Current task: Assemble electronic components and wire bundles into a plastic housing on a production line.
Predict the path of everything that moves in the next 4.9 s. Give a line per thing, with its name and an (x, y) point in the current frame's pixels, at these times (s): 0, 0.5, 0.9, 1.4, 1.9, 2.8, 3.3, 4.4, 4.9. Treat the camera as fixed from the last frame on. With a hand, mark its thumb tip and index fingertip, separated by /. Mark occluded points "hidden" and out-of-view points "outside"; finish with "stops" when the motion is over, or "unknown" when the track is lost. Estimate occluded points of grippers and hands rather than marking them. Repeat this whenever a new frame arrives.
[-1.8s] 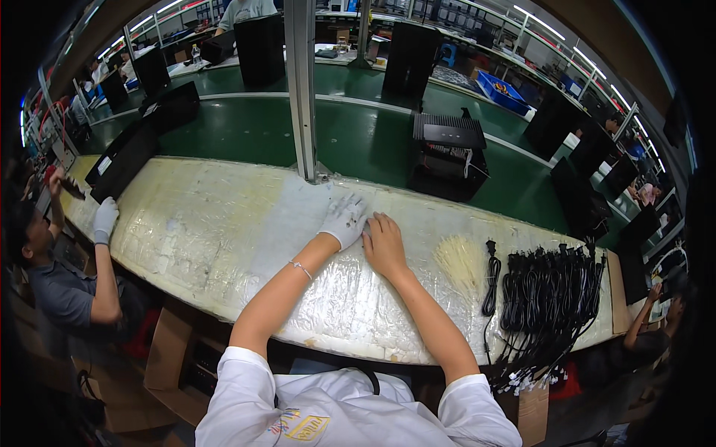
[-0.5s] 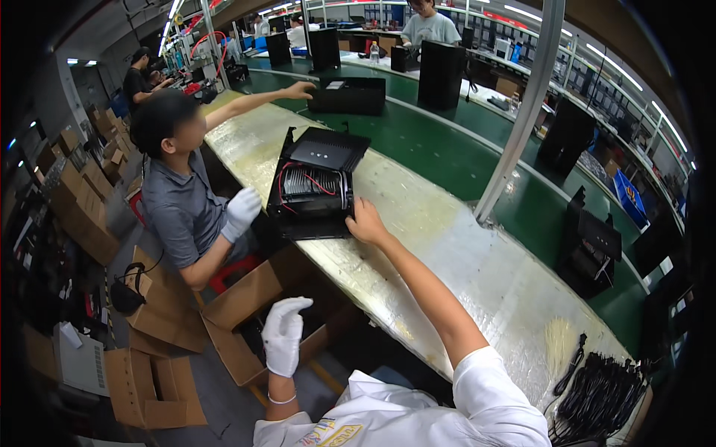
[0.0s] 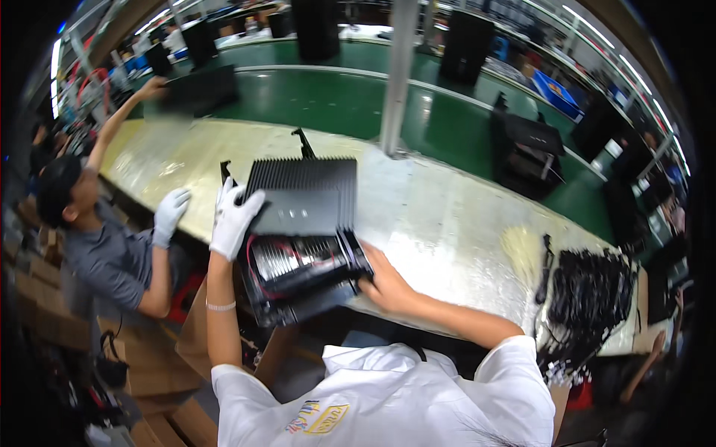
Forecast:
black plastic housing with metal heat sinks: (300, 251) (437, 243) (463, 217) stops
black ribbed cover with circuit boards: (302, 199) (468, 203) (481, 201) (438, 305) (437, 315) stops
bundled black power cord: (545, 272) (545, 272) (545, 272) (545, 272) (545, 272) (505, 192) (504, 186) (527, 212) (523, 215)
left hand: (266, 206)/(252, 193) (445, 180)/(422, 173) (452, 171)/(444, 157) (377, 312)/(389, 306) (391, 355)/(396, 316) (521, 157)/(526, 165) (526, 141)/(527, 153) (558, 187)/(563, 184) (532, 164)/(551, 178)
right hand: (360, 283)/(359, 246) (467, 298)/(470, 273) (513, 236)/(513, 219) (481, 322)/(477, 304) (543, 295)/(552, 297) (495, 299)/(473, 298) (471, 303)/(467, 300) (467, 303)/(467, 302) (468, 310)/(470, 306)

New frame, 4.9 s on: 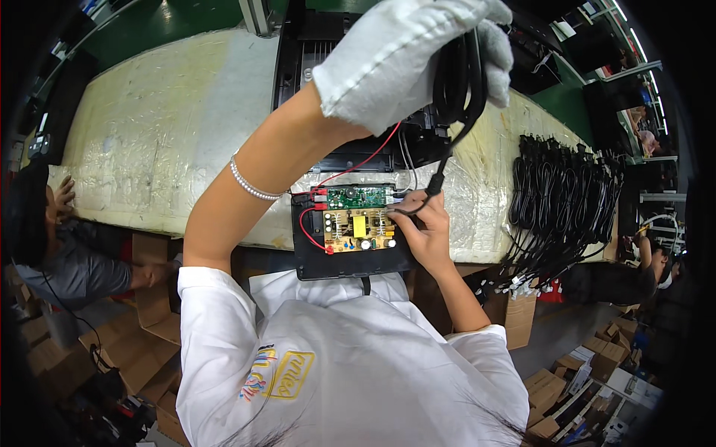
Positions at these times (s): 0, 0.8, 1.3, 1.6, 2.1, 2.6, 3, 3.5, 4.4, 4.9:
bundled black power cord: (459, 78) (430, 70) stops
translucent white zip tie: hidden hidden hidden (442, 140) (409, 183) (408, 175) (401, 165) (412, 180) (421, 189) (426, 174)
left hand: outside/(512, 11) (387, 195)/(377, 185) (381, 196)/(379, 187) (370, 192)/(374, 181) (392, 178)/(404, 174) (385, 176)/(381, 169) (398, 180)/(395, 177) (381, 187)/(416, 173) (401, 192)/(426, 182) (406, 174)/(390, 151)
right hand: (397, 214)/(397, 209) (423, 212)/(421, 207) (443, 195)/(443, 185) (438, 160)/(439, 154) (435, 174)/(433, 171) (418, 192)/(419, 185) (403, 190)/(405, 181) (418, 187)/(421, 180) (423, 192)/(428, 188) (438, 180)/(439, 179)

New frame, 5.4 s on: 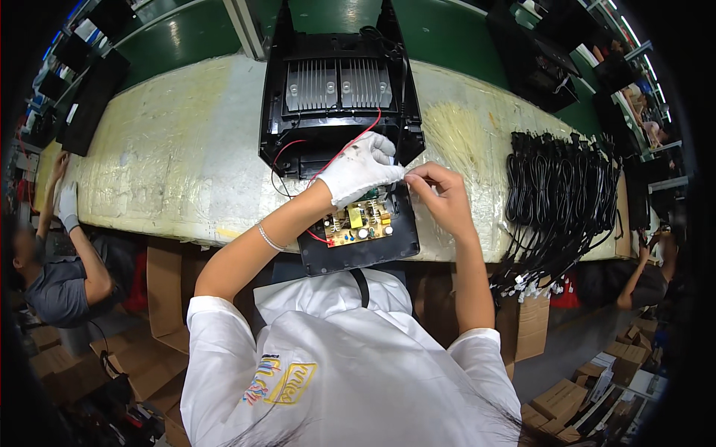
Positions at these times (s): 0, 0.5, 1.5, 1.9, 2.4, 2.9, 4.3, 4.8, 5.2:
black plastic housing with metal heat sinks: (339, 92) (339, 92) (339, 92) (339, 92) (339, 92) (339, 92) (339, 92) (339, 92) (345, 61)
black ribbed cover with circuit boards: (358, 227) (358, 227) (353, 232) (359, 210) (359, 203) (346, 197) (362, 219) (230, 24) outside
left hand: (401, 173)/(388, 155) (398, 188)/(379, 157) (335, 233)/(318, 200) (330, 219)/(324, 194) (335, 211)/(327, 188) (330, 207)/(329, 185) (321, 218)/(314, 201) (316, 108)/(294, 53) (332, 73)/(316, 32)
right hand: (408, 176)/(408, 180) (428, 175)/(428, 174) (328, 211)/(340, 180) (347, 175)/(322, 154) (355, 172)/(343, 162) (354, 184)/(339, 172) (425, 252)/(448, 235) (387, 26)/(402, 23) (407, 145)/(412, 105)

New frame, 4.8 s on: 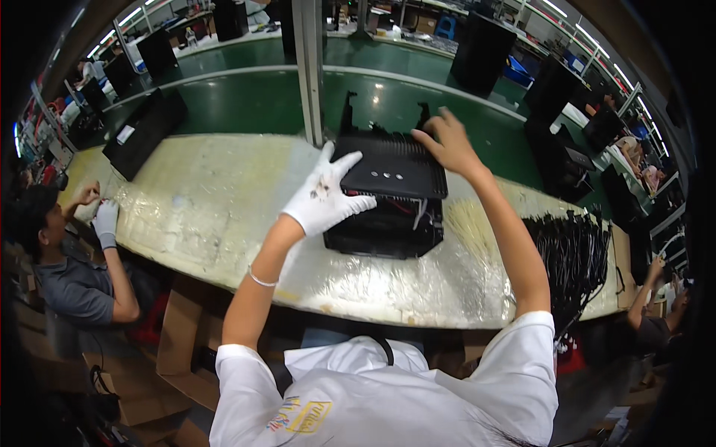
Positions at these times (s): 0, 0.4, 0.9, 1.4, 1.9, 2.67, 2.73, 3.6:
black plastic housing with metal heat sinks: (386, 201) (398, 166) (433, 103) (453, 104) stops
black ribbed cover with circuit boards: (389, 168) (419, 106) (458, 46) (456, 79) stops
left hand: (368, 201)/(352, 152) (379, 173)/(367, 135) (410, 101)/(398, 84) (390, 166)/(384, 150) (382, 187)/(381, 170) unknown
right hand: (421, 135)/(432, 131) (431, 234)/(435, 200) (443, 152)/(455, 155) (404, 177)/(406, 172) (390, 190)/(390, 179) unknown

